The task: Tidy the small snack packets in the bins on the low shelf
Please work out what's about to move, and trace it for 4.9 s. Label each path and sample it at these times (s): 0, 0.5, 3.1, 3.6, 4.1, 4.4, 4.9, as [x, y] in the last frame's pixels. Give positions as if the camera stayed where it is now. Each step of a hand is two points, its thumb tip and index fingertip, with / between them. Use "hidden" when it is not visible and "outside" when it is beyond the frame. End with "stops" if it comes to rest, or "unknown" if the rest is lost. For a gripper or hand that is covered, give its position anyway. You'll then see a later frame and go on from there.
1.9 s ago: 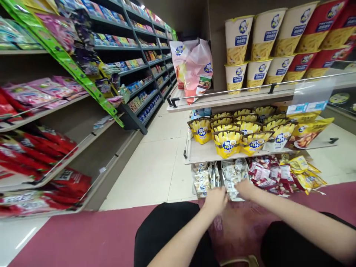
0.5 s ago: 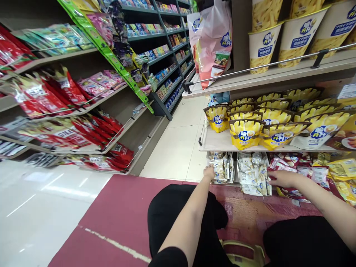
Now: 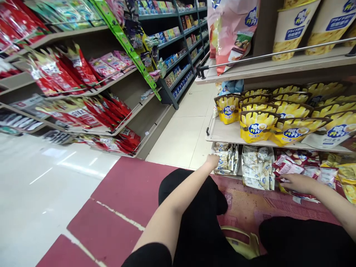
left hand: [219, 163]/[219, 160] [197, 150]/[197, 148] [235, 169]/[233, 167] [227, 165]/[223, 161] [227, 160]/[224, 157] [232, 160]/[228, 157] [244, 163]/[239, 159]
right hand: [280, 185]/[278, 180] [221, 170]/[219, 169] [234, 193]/[232, 187] [244, 201]/[240, 184] [246, 187]/[251, 181] [254, 192]/[251, 191] [256, 193]/[249, 191]

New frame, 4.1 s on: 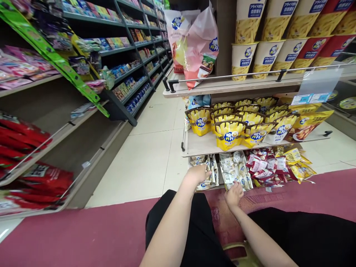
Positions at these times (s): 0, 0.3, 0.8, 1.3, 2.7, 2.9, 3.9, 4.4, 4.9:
bunch of cream and yellow snack packets: hidden hidden hidden hidden [253, 177] [251, 179] [264, 184] [254, 177] [254, 179]
left hand: [211, 172]/[206, 169] [215, 170]/[210, 167] [227, 170]/[221, 167] [233, 178]/[231, 174] [249, 182]/[246, 184] [248, 182]/[242, 183] [239, 169]/[239, 172] [244, 178]/[248, 172] [248, 185]/[240, 176]
right hand: [231, 193]/[233, 185] [238, 194]/[235, 195] [241, 195]/[234, 195] [268, 189]/[260, 182] [259, 184]/[255, 183] [262, 189]/[255, 185] [263, 175]/[264, 174] [261, 169]/[256, 174] [259, 173]/[256, 176]

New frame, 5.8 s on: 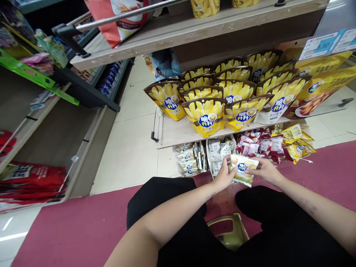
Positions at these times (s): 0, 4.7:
bunch of cream and yellow snack packets: [243, 169] [253, 179]
right hand: [246, 174]/[243, 161] [253, 179]/[246, 167]

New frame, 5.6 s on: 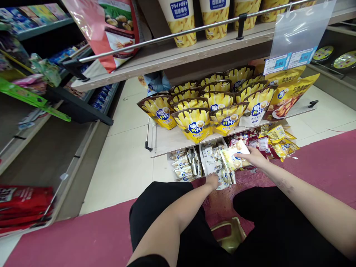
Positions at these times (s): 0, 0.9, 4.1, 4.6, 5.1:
bunch of cream and yellow snack packets: [235, 156] [217, 175] stops
small cream snack packet: hidden [211, 229] [208, 204] [208, 167] [207, 155]
left hand: [221, 185]/[217, 179] [209, 222]/[211, 206] [217, 199]/[214, 187] [203, 166]/[196, 157] [198, 159]/[201, 161]
right hand: [234, 156]/[239, 150] [216, 177]/[213, 166] [210, 186]/[207, 171] [214, 169]/[201, 156] [207, 151]/[208, 151]

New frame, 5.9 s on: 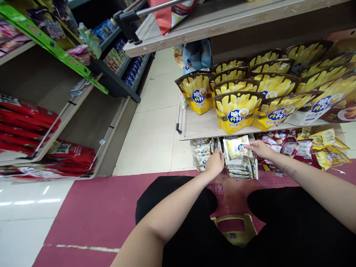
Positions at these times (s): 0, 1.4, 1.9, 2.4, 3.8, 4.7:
left hand: [224, 155]/[223, 156] [234, 201]/[233, 192] unknown
right hand: [241, 146]/[244, 152] [238, 161]/[237, 161] [246, 156]/[237, 151] [243, 155]/[240, 152] [244, 154]/[247, 156] unknown

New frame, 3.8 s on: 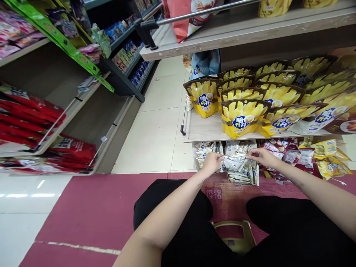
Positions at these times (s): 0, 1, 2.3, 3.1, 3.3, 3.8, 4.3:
left hand: [223, 158]/[224, 161] [232, 157]/[231, 161] [229, 153]/[227, 153] [229, 151]/[226, 153] [226, 153]/[224, 156] [229, 155]/[231, 152] [227, 154]/[228, 156]

